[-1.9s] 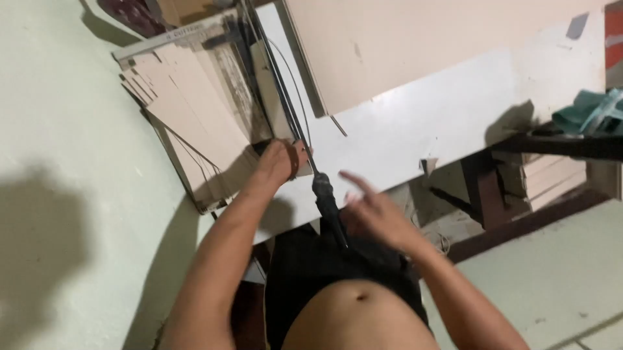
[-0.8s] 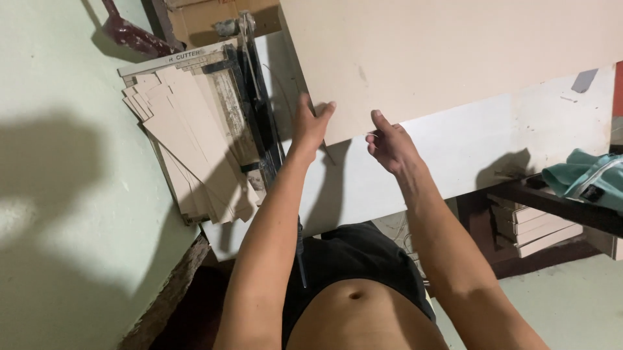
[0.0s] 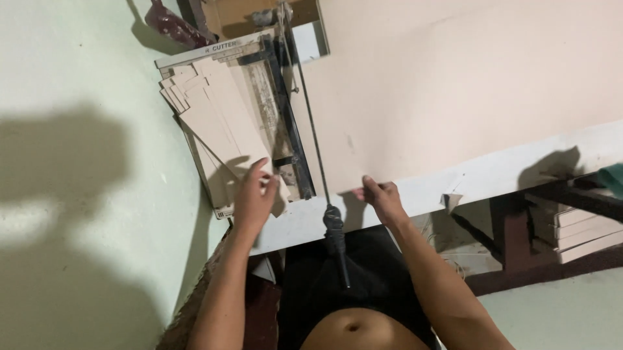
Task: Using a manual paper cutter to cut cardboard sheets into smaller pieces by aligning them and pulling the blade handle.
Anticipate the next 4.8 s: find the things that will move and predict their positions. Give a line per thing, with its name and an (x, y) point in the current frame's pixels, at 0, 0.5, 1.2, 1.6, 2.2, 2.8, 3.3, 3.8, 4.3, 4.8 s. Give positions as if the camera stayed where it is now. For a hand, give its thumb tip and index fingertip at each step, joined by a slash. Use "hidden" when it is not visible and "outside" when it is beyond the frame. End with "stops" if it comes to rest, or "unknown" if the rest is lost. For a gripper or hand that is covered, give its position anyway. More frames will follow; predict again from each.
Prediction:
large beige cardboard sheet: (458, 92) (436, 99) (458, 91) (465, 93) (450, 99) (466, 96) (467, 102) (454, 102) (464, 94) (464, 94)
cardboard strip: hidden hidden hidden hidden hidden hidden hidden hidden (301, 116) (285, 123)
left hand: (276, 175)/(268, 160) (311, 161)/(296, 111) (308, 160)/(298, 115) (300, 191)/(296, 196) (308, 162)/(293, 117) (310, 163)/(302, 116) (283, 204)/(285, 201) (312, 166)/(297, 119) (309, 166)/(295, 115) (303, 192)/(300, 196)
right hand: (363, 176)/(363, 185) (351, 157)/(348, 171) (322, 237)/(342, 201) (383, 156)/(380, 161) (355, 166)/(354, 182) (328, 239)/(346, 203) (386, 166)/(388, 175) (357, 165)/(354, 178) (328, 223)/(336, 192) (378, 159)/(385, 168)

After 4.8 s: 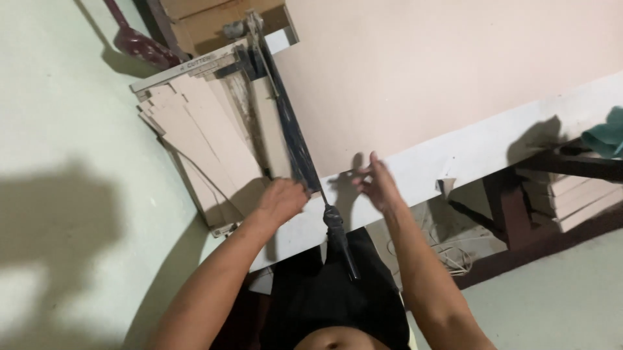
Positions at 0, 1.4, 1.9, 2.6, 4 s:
large beige cardboard sheet: (448, 76) (448, 76) (448, 76) (439, 93) (442, 78)
cardboard strip: hidden (287, 124) (235, 142) hidden hidden
left hand: (299, 198)/(297, 202) (293, 147)/(296, 142) (274, 189)/(278, 181) (293, 143)/(280, 126) (291, 202)/(291, 209)
right hand: (370, 152)/(377, 161) (338, 234)/(341, 201) (323, 203)/(318, 183) (364, 170)/(361, 178) (381, 152)/(384, 159)

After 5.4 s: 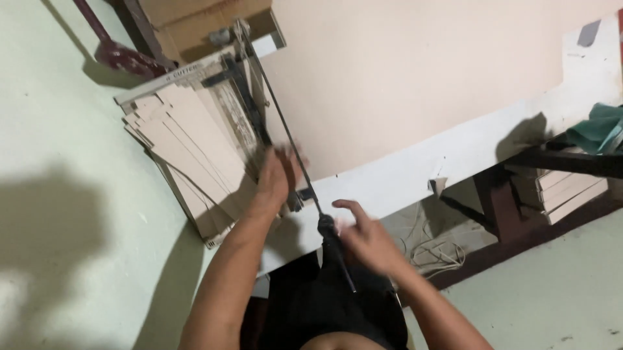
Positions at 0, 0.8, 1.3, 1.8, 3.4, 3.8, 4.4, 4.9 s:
paper cutter blade arm with black handle: (311, 189) (311, 189) (310, 178) (311, 189) (311, 189) (311, 189) (306, 172) (312, 191)
large beige cardboard sheet: (419, 80) (405, 85) (413, 83) (412, 90) (407, 94) (390, 94) (398, 88) (398, 88)
cardboard strip: hidden hidden hidden hidden hidden hidden (277, 126) (277, 139)
left hand: (265, 148)/(283, 139) (291, 170)/(266, 136) (291, 172)/(271, 125) (270, 213)/(270, 209) (278, 217)/(272, 211) (285, 160)/(268, 133) (292, 170)/(268, 121) (285, 179)/(286, 177)
right hand: (337, 219)/(338, 197) (338, 169)/(342, 187) (318, 240)/(327, 205) (373, 156)/(378, 163) (372, 160)/(373, 170) (347, 169)/(346, 179) (323, 229)/(327, 198) (362, 165)/(364, 172)

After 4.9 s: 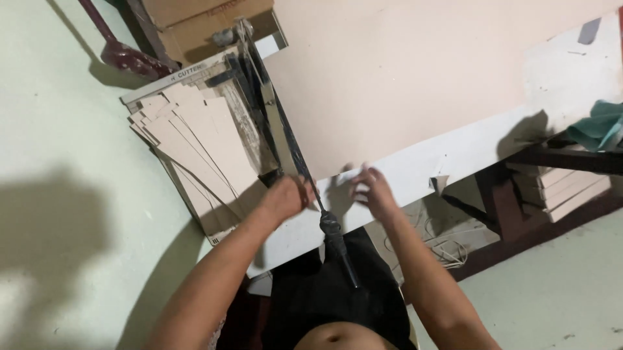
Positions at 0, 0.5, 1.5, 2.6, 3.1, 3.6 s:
large beige cardboard sheet: (401, 87) (385, 98) (392, 85) (376, 84) (381, 82) (376, 107)
cardboard strip: (279, 136) (232, 147) hidden hidden hidden hidden
cardboard strip: hidden hidden hidden hidden (279, 122) (231, 144)
left hand: (287, 176)/(288, 174) (272, 173)/(273, 155) (296, 144)/(292, 137) (292, 170)/(271, 121) (308, 161)/(302, 143) (273, 179)/(275, 161)
right hand: (364, 162)/(366, 169) (347, 169)/(345, 178) (343, 214)/(348, 191) (312, 245)/(330, 198) (333, 222)/(335, 201) (355, 178)/(352, 188)

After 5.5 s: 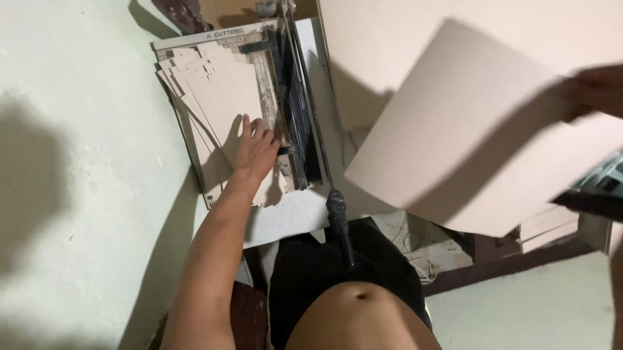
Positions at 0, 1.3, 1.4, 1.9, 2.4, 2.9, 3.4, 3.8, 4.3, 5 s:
large beige cardboard sheet: hidden (384, 97) (385, 95) (385, 88) (390, 90) (383, 112) (376, 97) (383, 92) (382, 97) (367, 104)
cardboard strip: hidden hidden hidden hidden hidden hidden hidden (299, 104) (272, 111) hidden
left hand: (270, 151)/(274, 143) (286, 164)/(288, 148) (294, 155)/(293, 131) (301, 153)/(291, 105) (310, 147)/(308, 131) (285, 157)/(293, 140) (301, 150)/(289, 105) (301, 152)/(290, 101) (293, 187)/(292, 185) (301, 152)/(287, 111)

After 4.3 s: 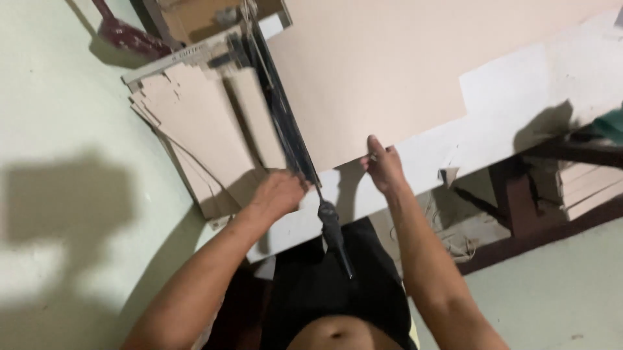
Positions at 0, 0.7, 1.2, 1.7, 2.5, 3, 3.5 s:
paper cutter blade arm with black handle: (315, 179) (315, 179) (315, 179) (315, 179) (311, 166) (314, 174) (317, 182)
large beige cardboard sheet: (372, 86) (357, 96) (362, 86) (352, 121) (350, 99) stops
left hand: (295, 196)/(294, 194) (295, 160)/(273, 120) (296, 170)/(306, 136) (273, 184)/(274, 174) (295, 160)/(275, 112) (293, 161)/(274, 114) (293, 149)/(298, 144)
right hand: (373, 141)/(378, 150) (328, 213)/(336, 176) (330, 236)/(343, 197) (363, 170)/(362, 182) (330, 221)/(335, 195) (323, 240)/(335, 208) (354, 205)/(357, 190)

